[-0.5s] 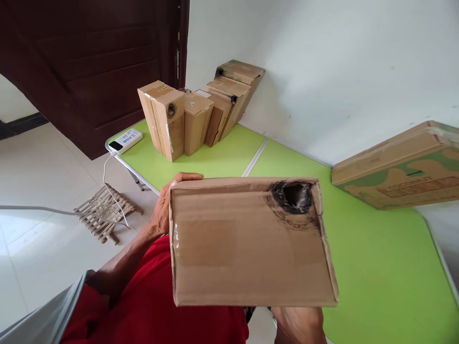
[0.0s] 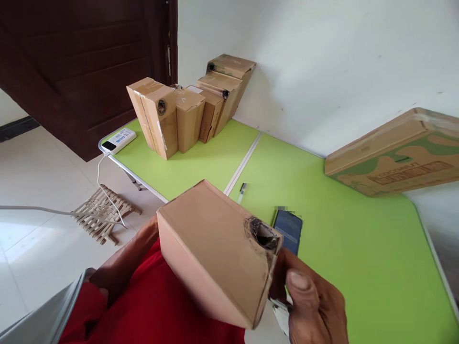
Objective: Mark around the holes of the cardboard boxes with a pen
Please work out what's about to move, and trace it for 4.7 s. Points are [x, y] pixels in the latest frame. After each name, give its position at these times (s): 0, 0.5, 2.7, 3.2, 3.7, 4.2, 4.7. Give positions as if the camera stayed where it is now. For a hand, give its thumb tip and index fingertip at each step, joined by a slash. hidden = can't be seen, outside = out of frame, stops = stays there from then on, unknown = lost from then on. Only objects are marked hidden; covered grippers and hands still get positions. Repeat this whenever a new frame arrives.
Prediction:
plain brown cardboard box with a corner hole: [217, 250] [217, 270] [210, 290] [210, 292] [209, 290] [206, 283] [199, 285]
black and clear pen: [242, 192] [242, 192] [304, 279] [329, 260] [346, 247] [249, 203] [255, 209]
right hand: [277, 253]/[261, 277] [266, 241]/[253, 254] [275, 260]/[277, 253] unknown

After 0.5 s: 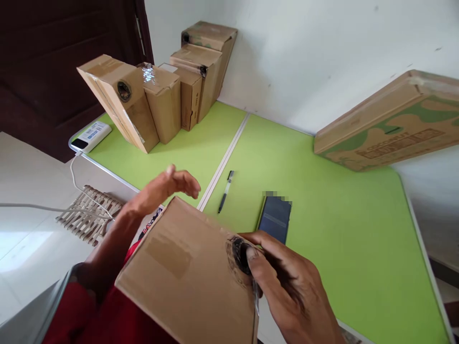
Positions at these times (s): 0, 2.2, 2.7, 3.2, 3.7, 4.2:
plain brown cardboard box with a corner hole: [192, 279] [185, 303] [184, 305] [184, 303] [180, 295] [171, 299]
black and clear pen: [225, 191] [283, 285] [313, 252] [331, 232] [237, 191] [244, 197]
left hand: [170, 157]/[198, 191] [214, 306]/[212, 247] [219, 306]/[213, 247] [217, 302]/[212, 244] [212, 296]/[216, 245] [208, 290]/[210, 241]
right hand: [244, 241]/[233, 255] [252, 264]/[253, 258] unknown

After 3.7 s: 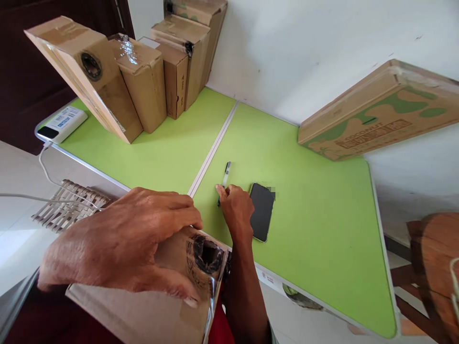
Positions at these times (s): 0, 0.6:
plain brown cardboard box with a corner hole: [161, 296] [152, 302]
right hand: [221, 187]/[223, 197] [247, 207]/[269, 216]

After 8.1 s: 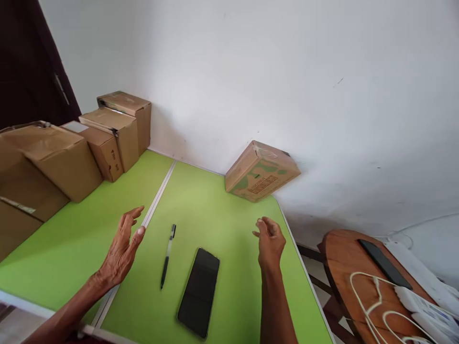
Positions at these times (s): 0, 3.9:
cardboard box with green print: [260, 172] outside
right hand: [260, 216]/[262, 219] [118, 303]/[120, 291]

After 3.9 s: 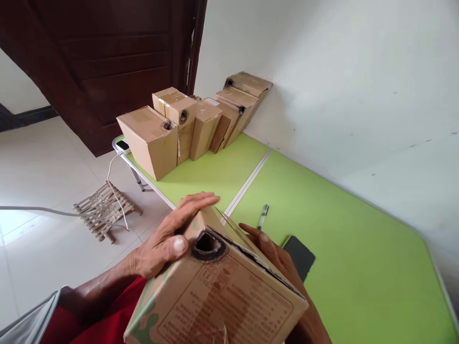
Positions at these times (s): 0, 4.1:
cardboard box with green print: [215, 287] [223, 280]
black and clear pen: [263, 218] [354, 264]
left hand: [187, 245]/[215, 200] [226, 285]/[243, 217]
right hand: [259, 230]/[239, 227] [306, 227]/[300, 240]

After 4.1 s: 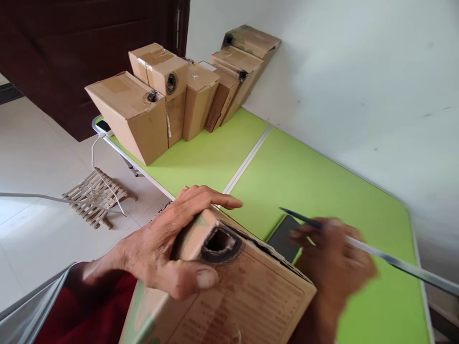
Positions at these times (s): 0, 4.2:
cardboard box with green print: [219, 287] [259, 329]
black and clear pen: [359, 246] [301, 223]
black smartphone: [284, 239] [308, 254]
left hand: [223, 294]/[242, 206] [235, 273]/[255, 218]
right hand: [308, 209]/[298, 221] [295, 244]/[285, 252]

